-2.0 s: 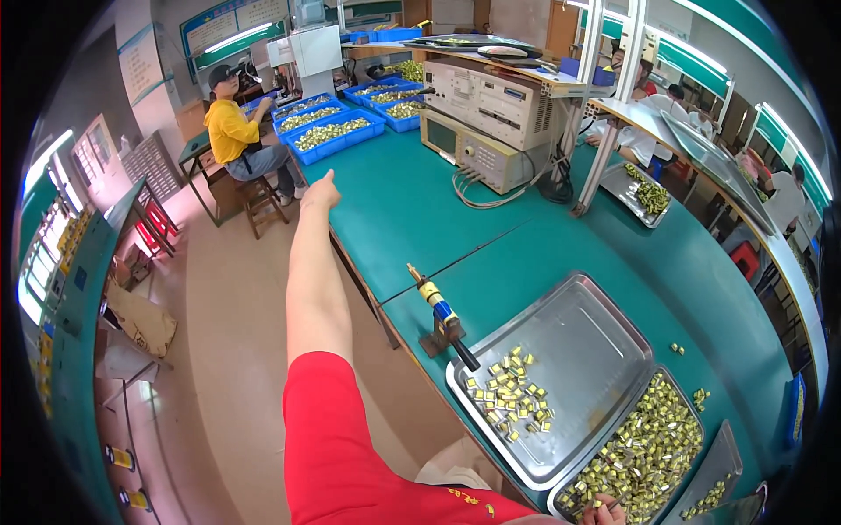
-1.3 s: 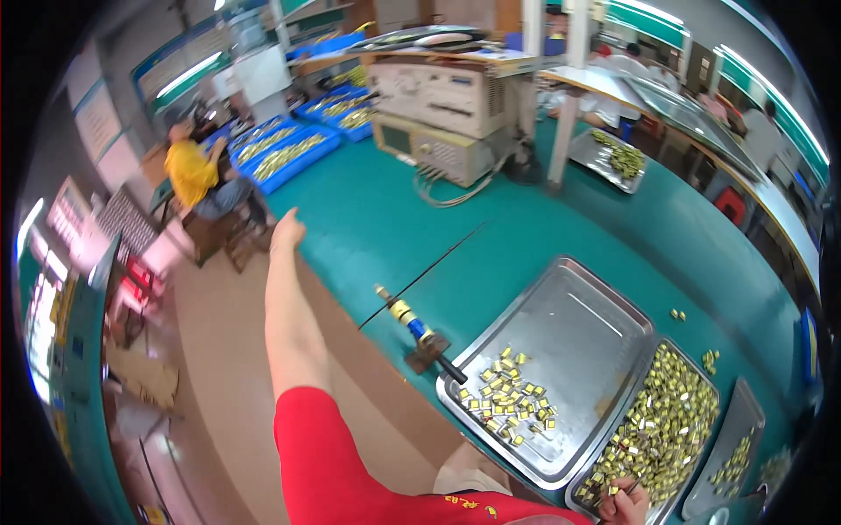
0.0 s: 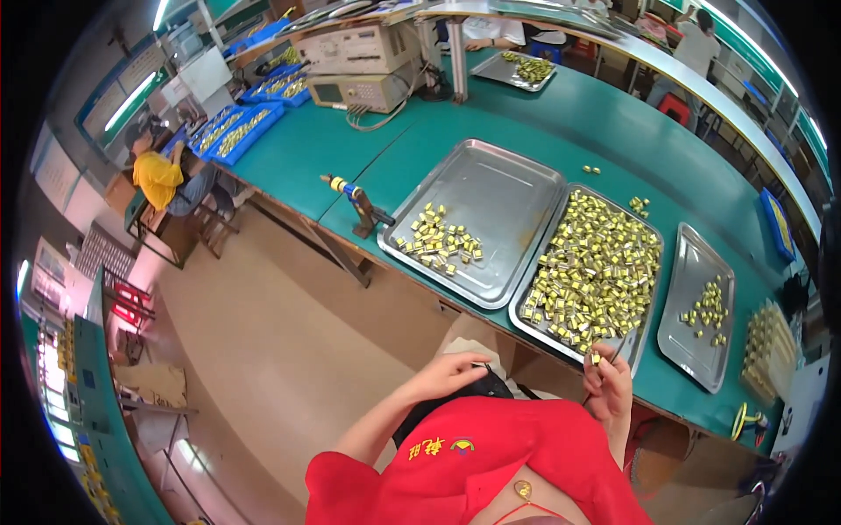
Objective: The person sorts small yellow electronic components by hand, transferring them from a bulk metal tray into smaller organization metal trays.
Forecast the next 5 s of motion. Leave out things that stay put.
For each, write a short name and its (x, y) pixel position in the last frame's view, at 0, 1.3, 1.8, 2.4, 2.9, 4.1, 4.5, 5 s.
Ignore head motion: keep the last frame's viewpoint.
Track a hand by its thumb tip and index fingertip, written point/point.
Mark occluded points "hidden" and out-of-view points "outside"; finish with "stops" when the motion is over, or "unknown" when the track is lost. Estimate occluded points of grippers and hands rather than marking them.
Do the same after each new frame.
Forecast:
metal tweezers: (618, 350) (589, 338) (584, 329) (582, 338) (574, 327) (596, 335) (591, 331) (588, 334)
small yellow component: (595, 358) (560, 339) (552, 335) (553, 346) (546, 338) (566, 328) (561, 325) (555, 330)
left hand: (479, 373)/(484, 364) (555, 353)/(558, 335) (548, 346)/(552, 329) (551, 354)/(553, 341) (543, 347)/(542, 331) (558, 339)/(563, 321) (555, 336)/(561, 317) (550, 340)/(555, 322)
right hand: (603, 364)/(596, 348) (565, 347)/(567, 332) (557, 339)/(561, 328) (561, 348)/(563, 335) (552, 340)/(554, 327) (576, 335)/(573, 323) (571, 331)/(570, 319) (564, 336)/(564, 324)

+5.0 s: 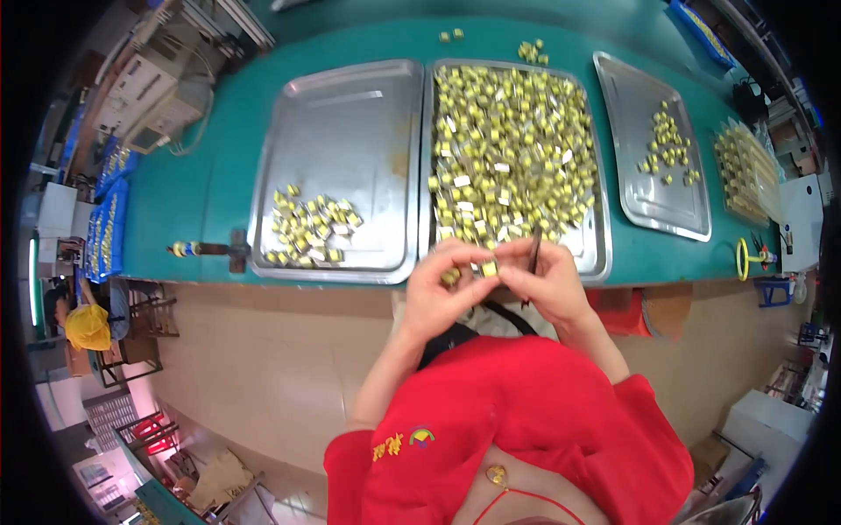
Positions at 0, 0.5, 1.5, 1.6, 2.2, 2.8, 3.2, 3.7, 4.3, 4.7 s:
metal tweezers: (534, 256) (535, 263) (538, 268) (540, 266) (535, 273) (537, 280) (540, 285) (555, 283) (556, 220) (575, 230)
small yellow component: (489, 269) (500, 279) (503, 281) (505, 280) (507, 288) (495, 295) (489, 304) (479, 307) (462, 261) (477, 262)
small yellow component: (451, 277) (464, 289) hidden hidden (476, 292) (460, 300) (461, 310) (456, 316) (432, 286) (443, 283)
left hand: (489, 283)/(485, 261) (503, 290)/(506, 266) (498, 285)/(505, 264) (498, 284)/(507, 263) (503, 300)/(503, 276) (499, 304)/(495, 283) (489, 313)/(485, 291) (482, 317)/(475, 296) (470, 275)/(458, 246) (482, 275)/(474, 247)
right hand: (504, 273)/(497, 254) (510, 274)/(504, 259) (504, 285)/(506, 264) (505, 284)/(507, 261) (516, 283)/(499, 261) (513, 289)/(499, 274) (519, 301)/(509, 288) (546, 290)/(536, 290) (542, 231)/(556, 219) (558, 231)/(566, 226)

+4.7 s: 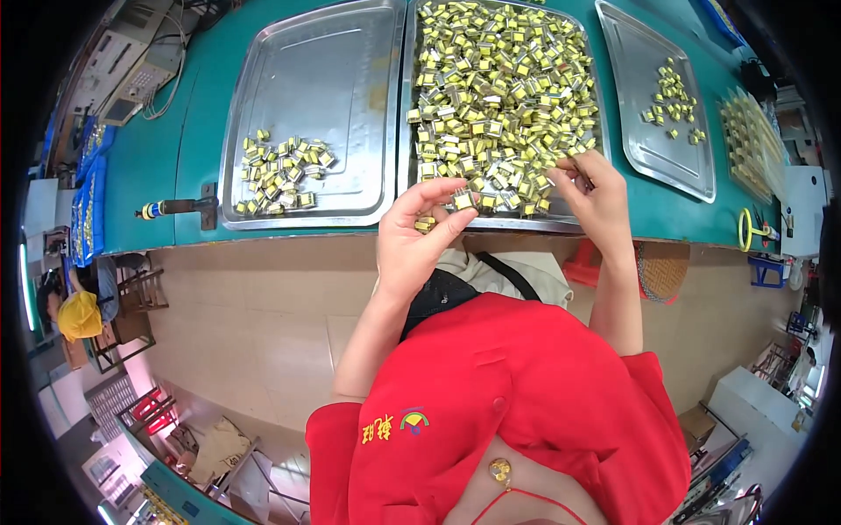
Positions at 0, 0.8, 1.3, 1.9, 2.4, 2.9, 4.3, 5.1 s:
metal tweezers: (574, 172) (517, 206) (511, 202) (562, 193) (584, 218) (611, 203) (553, 209) (557, 211)
small yellow component: (464, 201) (474, 210) (482, 218) (484, 217) (559, 213) (590, 191) (658, 159) (658, 159)
small yellow component: (424, 224) (438, 230) (443, 234) (446, 236) (502, 221) (499, 213) (457, 229) (457, 226)
left hand: (470, 216)/(460, 184) (482, 224)/(475, 191) (484, 235)/(482, 199) (488, 235)/(484, 198) (545, 233)/(545, 198) (534, 217)/(531, 174) (501, 232)/(498, 203) (485, 204)/(507, 190)
right hand: (555, 172)/(564, 167) (523, 214)/(515, 192) (518, 215)/(514, 191) (544, 198)/(541, 176) (558, 224)/(551, 204) (591, 198)/(591, 187) (517, 228)/(511, 202) (513, 224)/(516, 192)

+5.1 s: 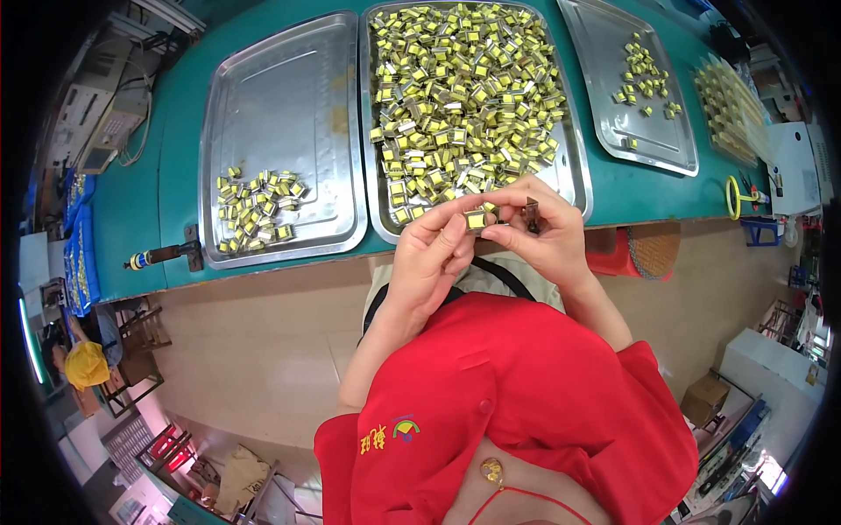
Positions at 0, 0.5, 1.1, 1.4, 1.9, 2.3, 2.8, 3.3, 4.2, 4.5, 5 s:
metal tweezers: (531, 214) (561, 187) (570, 178) (580, 184) (550, 217) (546, 213) (519, 212) (539, 212) (530, 212) stops
small yellow component: (432, 241) (432, 239) (430, 232) (442, 231) (462, 230) (463, 228) (461, 229) hidden hidden hidden hidden
small yellow component: (476, 220) (464, 211) (462, 203) (444, 211) (494, 220) (495, 219) (491, 220) stops
left hand: (457, 216)/(478, 197) (468, 226)/(466, 197) (465, 216)/(464, 185) (457, 216)/(458, 187) (485, 230)/(489, 202) (485, 228)/(491, 202) (483, 227)/(490, 202) (476, 221)/(482, 195) (467, 216)/(487, 196) stops
right hand: (487, 232)/(486, 200) (538, 189)/(543, 172) (562, 185)/(564, 166) (564, 190)/(569, 171) (508, 231)/(508, 202) (509, 224)/(510, 197) (529, 219)/(521, 200) (506, 232)/(508, 198) (495, 231)/(499, 200) (497, 230)/(498, 202) (502, 230)/(504, 208)

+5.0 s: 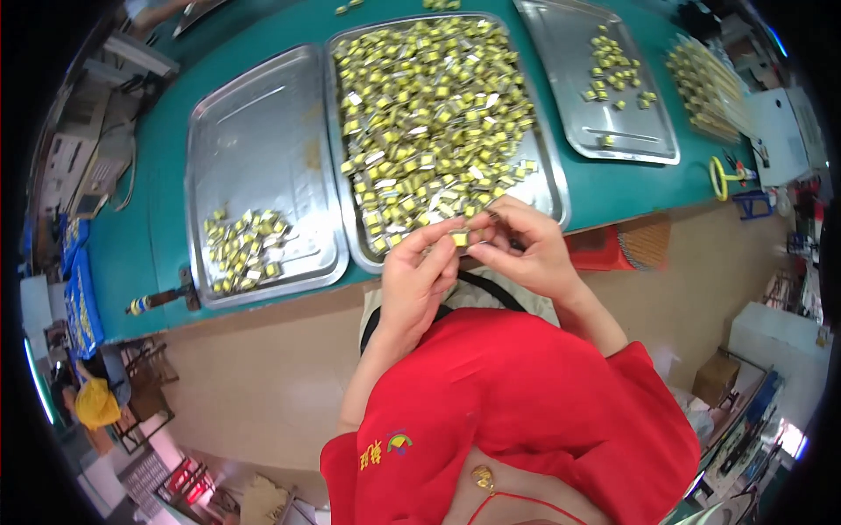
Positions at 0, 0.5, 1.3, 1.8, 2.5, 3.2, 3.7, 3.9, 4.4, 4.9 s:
metal tweezers: (507, 231) (527, 169) (532, 189) (485, 234) (508, 224) (516, 226) (611, 150) (545, 189) (515, 201) (485, 247)
small yellow component: (460, 239) (455, 233) (456, 233) (459, 237) (458, 237) (464, 230) (614, 126) stops
small yellow component: hidden hidden hidden hidden hidden hidden hidden hidden (487, 221) (437, 253)
left hand: (447, 238)/(458, 217) (437, 232)/(451, 215) (440, 234)/(451, 215) (448, 240)/(451, 220) (440, 238)/(456, 220) (444, 235)/(457, 219) (391, 262)/(396, 231) (407, 265)/(409, 242) (436, 276)/(428, 240) (432, 273)/(422, 240)
right hand: (478, 249)/(478, 227) (534, 178)/(528, 158) (538, 200)/(534, 184) (494, 240)/(488, 223) (474, 251)/(476, 214) (496, 231)/(504, 208) (589, 163)/(594, 147) (544, 204)/(543, 182) (499, 220)/(486, 204) (453, 262)/(434, 231)

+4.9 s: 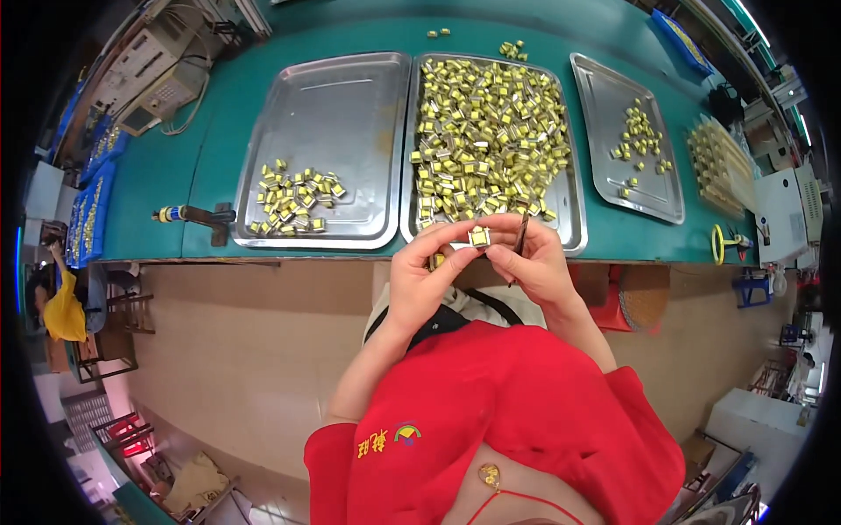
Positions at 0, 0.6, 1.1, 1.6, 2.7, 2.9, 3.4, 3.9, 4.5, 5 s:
metal tweezers: (520, 240) (526, 239) (517, 248) (525, 238) (574, 215) (551, 233) (543, 238) (540, 237) (586, 204) (559, 212)
small yellow component: (438, 260) (452, 258) (451, 254) hidden hidden (474, 252) (462, 253) (460, 254) (450, 262) (443, 268)
small yellow component: (480, 238) (485, 238) (478, 239) (483, 242) (462, 239) (480, 241) (468, 245) (465, 244) (459, 241) (450, 247)
small yellow component: hidden hidden hidden hidden (557, 213) (524, 231) (506, 235) (503, 232) (574, 187) (628, 166)
left hand: (471, 255)/(469, 225) (484, 254)/(478, 223) (479, 248)/(476, 223) (468, 240)/(481, 229) (472, 238)/(479, 230) (505, 257)/(506, 226) (496, 257)/(493, 233) (494, 254)/(491, 230) (479, 243)/(479, 223) (438, 236)/(454, 223)
right hand: (492, 246)/(481, 219) (494, 248)/(489, 221) (489, 251)/(486, 222) (487, 252)/(490, 227) (552, 228)/(557, 216) (525, 244)/(518, 227) (512, 254)/(509, 232) (510, 251)/(507, 229) (571, 206)/(575, 193) (553, 222)/(557, 204)

